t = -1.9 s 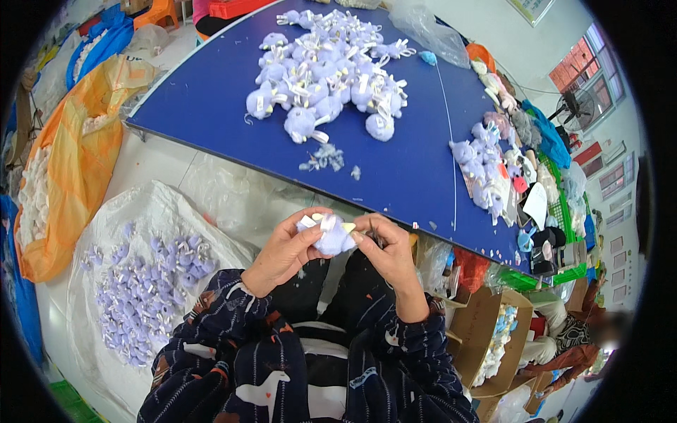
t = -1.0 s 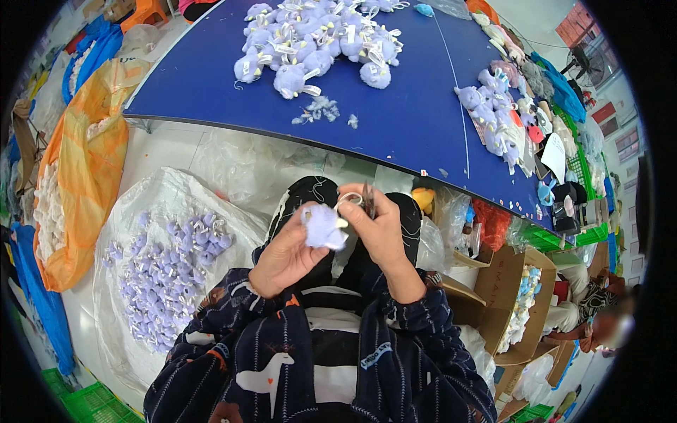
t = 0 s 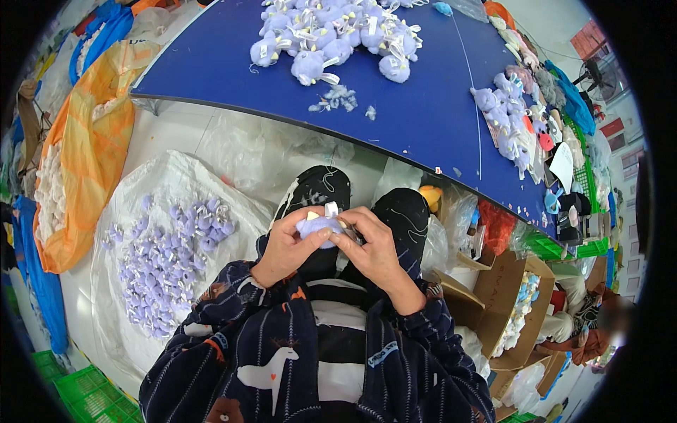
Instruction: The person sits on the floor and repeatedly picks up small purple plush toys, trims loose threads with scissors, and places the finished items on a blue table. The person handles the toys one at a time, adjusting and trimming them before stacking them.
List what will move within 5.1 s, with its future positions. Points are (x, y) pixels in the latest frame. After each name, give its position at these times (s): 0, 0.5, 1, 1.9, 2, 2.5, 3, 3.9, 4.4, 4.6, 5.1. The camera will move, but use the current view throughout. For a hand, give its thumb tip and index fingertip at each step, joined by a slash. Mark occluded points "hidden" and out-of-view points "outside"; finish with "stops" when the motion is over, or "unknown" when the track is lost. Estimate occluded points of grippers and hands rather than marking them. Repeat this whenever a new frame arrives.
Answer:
small purple plush toy: (319, 227) (328, 229) (331, 233) (317, 241) (315, 238) (327, 246) (304, 232) hidden hidden hidden hidden
small purple plush toy: (395, 68) (395, 68) (395, 68) (395, 68) (395, 68) (395, 68) (395, 68) (376, 97) (327, 193) (336, 208) (329, 234)
small metal thread scissors: (352, 234) (356, 230) (356, 228) (345, 236) (347, 235) (367, 217) (336, 238) (422, 101) (399, 188) (373, 221) (360, 248)
left hand: (327, 232)/(329, 214) (329, 235)/(333, 207) (318, 249)/(329, 212) (321, 256)/(325, 221) (319, 249)/(321, 221) (321, 252)/(327, 229) (315, 239)/(313, 217) (308, 198)/(306, 171) (327, 206)/(325, 176) (331, 223)/(331, 190) (314, 222)/(329, 216)
right hand: (331, 238)/(339, 218) (339, 232)/(341, 219) (341, 237)/(342, 226) (329, 245)/(339, 238) (329, 245)/(338, 237) (347, 215)/(346, 221) (327, 242)/(333, 230) (402, 95)/(404, 97) (372, 191)/(370, 175) (343, 231)/(357, 193) (335, 250)/(344, 219)

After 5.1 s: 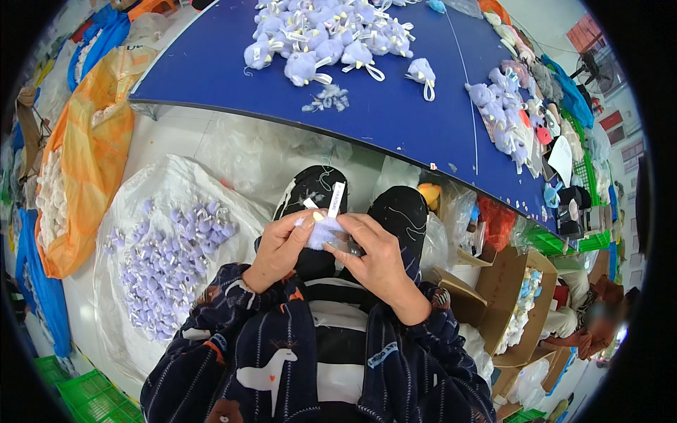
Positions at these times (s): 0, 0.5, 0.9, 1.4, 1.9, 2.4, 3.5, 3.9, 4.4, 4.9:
small purple plush toy: (325, 233) (325, 242) (320, 233) (321, 232) (319, 233) (325, 232) (324, 224) (327, 228) (326, 224) (322, 215)
small metal thread scissors: (355, 245) (356, 245) (363, 237) (363, 236) (372, 226) (373, 209) (365, 221) (357, 229) stops
left hand: (310, 221)/(325, 215) (326, 244)/(331, 223) (322, 245)/(322, 212) (330, 242)/(331, 216) (328, 244)/(333, 214) (323, 246)/(333, 212) (330, 238)/(326, 203) (324, 226)/(330, 208) (303, 200)/(316, 197) (316, 218)/(319, 198)
right hand: (331, 248)/(339, 218) (333, 246)/(341, 229) (341, 246)/(344, 224) (345, 238)/(348, 230) (351, 223)/(354, 218) (357, 208)/(347, 210) (344, 223)/(347, 219) (333, 233)/(336, 217) (333, 232)/(340, 216) (335, 228)/(340, 217)

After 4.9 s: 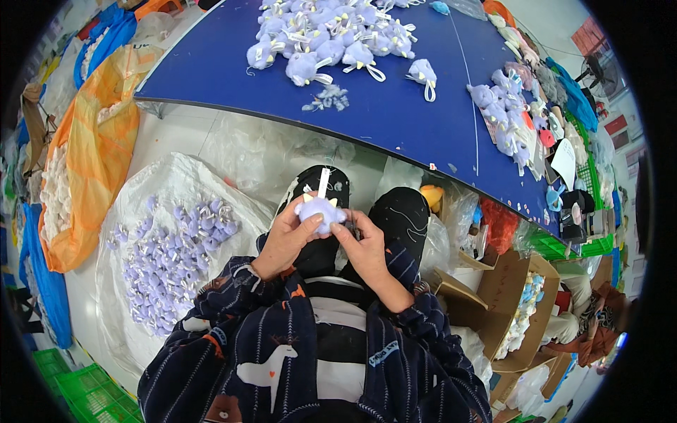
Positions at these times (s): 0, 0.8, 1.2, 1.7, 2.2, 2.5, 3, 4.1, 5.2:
small purple plush toy: (320, 214) (326, 223) (325, 241) (330, 240) (331, 228) (334, 215) (320, 213) (324, 217) (317, 227)
small metal thread scissors: (354, 228) (364, 217) (346, 232) (361, 222) hidden hidden hidden hidden (362, 221)
left hand: (315, 216)/(319, 197) (309, 212)/(329, 215) (321, 229)/(332, 232) (319, 233)/(331, 229) (320, 240)/(327, 223) (325, 221)/(326, 209) (318, 224)/(317, 199) (321, 230)/(320, 205) (306, 230)/(322, 224)
right hand: (334, 227)/(339, 216) (343, 220)/(348, 204) (336, 237)/(339, 223) (343, 226)/(342, 221) (342, 241)/(344, 223) (348, 224)/(347, 210) (334, 215)/(334, 207) (331, 222)/(339, 214) (338, 229)/(338, 223)

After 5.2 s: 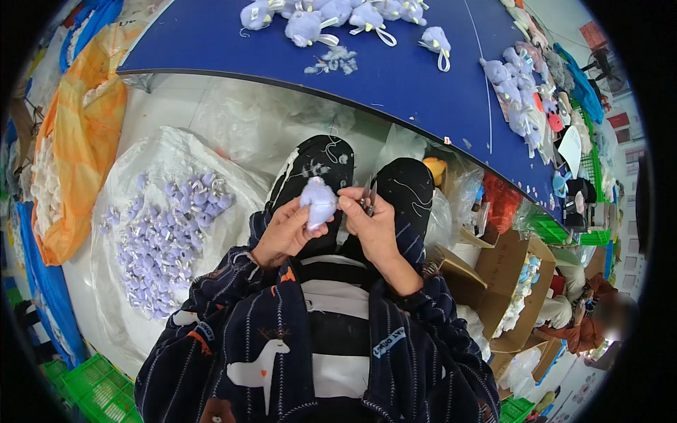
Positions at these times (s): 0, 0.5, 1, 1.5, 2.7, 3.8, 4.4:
small purple plush toy: (318, 202) (322, 208) (320, 213) (318, 216) (315, 232) (315, 226) (314, 217)
small metal thread scissors: (368, 197) (355, 208) (349, 218) (340, 221) (343, 240) (335, 244) (338, 235)
left hand: (307, 206)/(324, 199) (312, 211)/(327, 205) (312, 213)/(327, 207) (318, 210)/(330, 221) (315, 225)/(330, 226) (324, 222)/(327, 212) (326, 223)/(324, 214)
right hand: (343, 205)/(341, 198) (336, 214)/(338, 198) (330, 226)/(335, 201) (332, 228)/(333, 204) (347, 249)/(343, 238) (334, 252)/(332, 246) (338, 240)/(333, 236)

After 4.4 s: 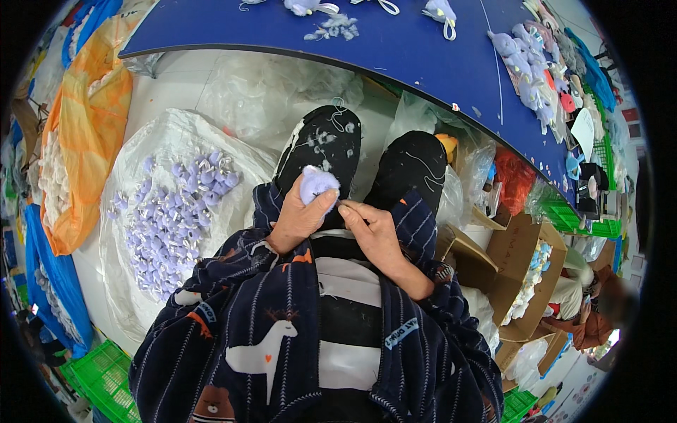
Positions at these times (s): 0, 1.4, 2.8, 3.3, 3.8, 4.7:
small purple plush toy: (318, 187) (323, 216) (333, 177) (333, 185) (274, 162) hidden
small purple plush toy: (440, 10) (440, 10) (440, 10) (440, 10) (440, 10) (380, 172)
small metal thread scissors: (344, 206) hidden (370, 195) (365, 199) (367, 132) (409, 125)
left hand: (331, 193)/(329, 185) (333, 211)/(335, 216) (325, 185)/(326, 162) (337, 197)/(336, 169) (280, 169)/(273, 151) (363, 147)/(386, 140)
right hand: (343, 211)/(339, 207) (343, 216)/(345, 211) (350, 197)/(362, 180) (349, 199)/(354, 177) (355, 137)/(358, 123) (389, 128)/(384, 109)

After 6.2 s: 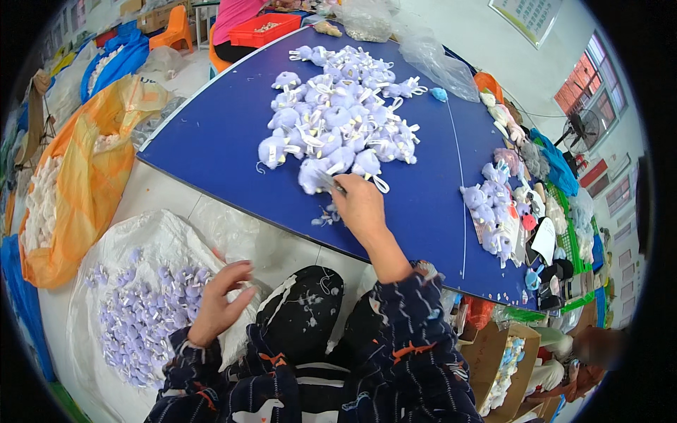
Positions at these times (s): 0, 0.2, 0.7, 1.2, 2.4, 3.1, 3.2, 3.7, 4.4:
small purple plush toy: (314, 176) (327, 244) (321, 314) (330, 318) (325, 332) (317, 336) (317, 340) (312, 344) (313, 349)
small metal thread scissors: (332, 183) (357, 222) (370, 315) (356, 320) (348, 337) (342, 341) (338, 344) (333, 347) (336, 338)
left hand: (254, 295)/(248, 267) (300, 282)/(289, 242) (318, 322)/(324, 289) (323, 331)/(332, 296) (313, 342)/(315, 317) (317, 342)/(318, 314) (316, 345)/(317, 315) (295, 351)/(305, 328) (301, 355)/(309, 334)
right hand: (332, 191)/(337, 182) (342, 232)/(341, 228) (348, 320)/(352, 300) (340, 324)/(343, 306) (330, 344)/(338, 321) (327, 343)/(331, 326) (325, 345)/(327, 327) (323, 349)/(322, 332) (322, 349)/(323, 349)

